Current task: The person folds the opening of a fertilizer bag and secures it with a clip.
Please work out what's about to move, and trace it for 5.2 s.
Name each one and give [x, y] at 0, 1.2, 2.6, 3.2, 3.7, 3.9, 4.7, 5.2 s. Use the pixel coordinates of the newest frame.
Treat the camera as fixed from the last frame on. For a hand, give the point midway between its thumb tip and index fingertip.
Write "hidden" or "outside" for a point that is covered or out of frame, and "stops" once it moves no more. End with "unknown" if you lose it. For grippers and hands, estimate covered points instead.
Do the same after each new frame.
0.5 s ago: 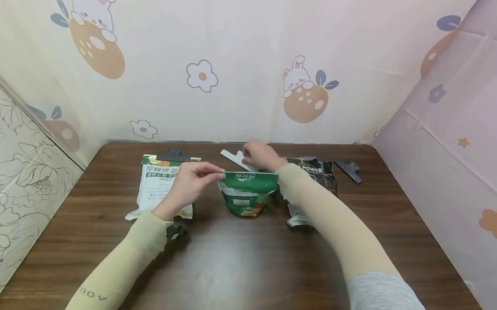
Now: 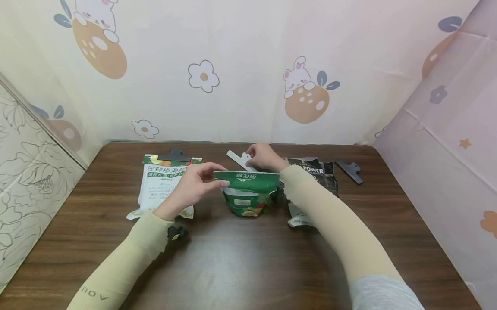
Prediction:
white bag clip: [243, 162] [248, 148] [242, 172] [244, 172] [247, 172] [247, 172] [243, 167] [242, 162]
left hand: [234, 178] [235, 180] [234, 178] [234, 183] [230, 192] [229, 193] [227, 186] [228, 181]
right hand: [254, 160] [259, 142] [249, 168] [256, 161] [273, 178] [280, 188] [273, 184] [271, 181]

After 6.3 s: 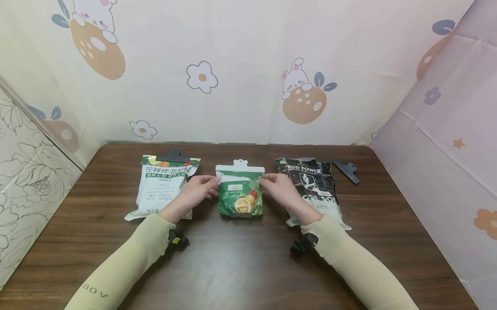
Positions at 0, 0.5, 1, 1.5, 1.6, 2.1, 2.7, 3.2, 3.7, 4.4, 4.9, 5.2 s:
left hand: [227, 179] [228, 181] [224, 177] [229, 175] [230, 175] [245, 171] [280, 162] [297, 154] [293, 153] [292, 157] [296, 153] [297, 149]
right hand: [267, 178] [266, 181] [266, 183] [273, 180] [276, 179] [298, 174] [329, 161] [340, 166] [341, 174] [340, 174] [344, 171] [345, 168]

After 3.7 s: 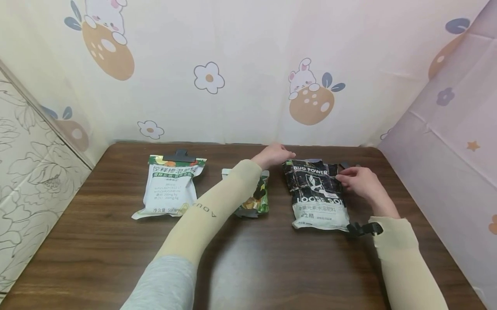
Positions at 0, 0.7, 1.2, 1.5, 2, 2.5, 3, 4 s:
black and white Bud Power fertilizer bag: [316, 194] [317, 193] [317, 192] [317, 190] [317, 181] [318, 177] [315, 173] [312, 172]
left hand: [299, 155] [298, 159] [303, 154] [304, 151] [307, 140] [310, 139] [312, 136] [327, 139]
right hand: [348, 176] [348, 176] [351, 173] [352, 170] [356, 164] stops

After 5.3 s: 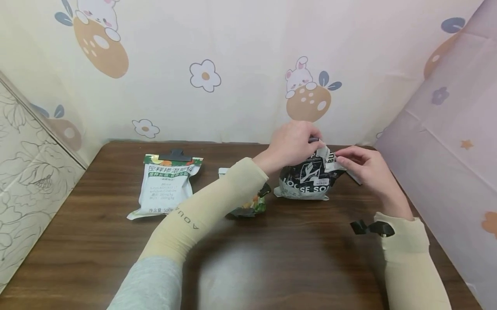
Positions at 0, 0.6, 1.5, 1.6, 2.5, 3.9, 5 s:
black bag clip: [353, 177] hidden hidden hidden hidden [354, 175] [347, 155]
left hand: [331, 144] [330, 144] [329, 143] [330, 145] [327, 151] stops
right hand: [344, 157] [334, 150] [344, 163] [346, 165] [347, 165] [364, 166] [366, 150]

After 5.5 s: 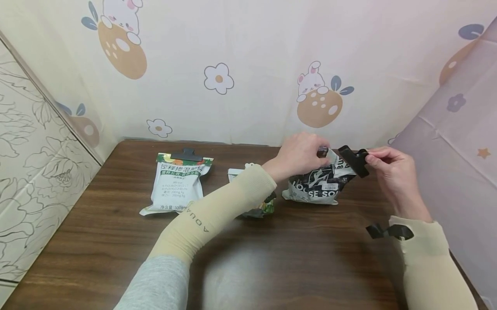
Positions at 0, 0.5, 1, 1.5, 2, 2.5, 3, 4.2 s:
black and white Bud Power fertilizer bag: [317, 178] [317, 178] [316, 178] [316, 174] [315, 172] [315, 171] [314, 172] [322, 195]
black bag clip: [354, 160] [344, 161] [340, 162] [340, 161] [338, 159] [339, 157] [337, 154] [333, 172]
left hand: [338, 157] [336, 155] [334, 157] [325, 150] [311, 153] [308, 172] [311, 175] [311, 196]
right hand: [376, 154] [363, 156] [360, 159] [357, 159] [353, 163] [346, 174] [346, 174] [353, 192]

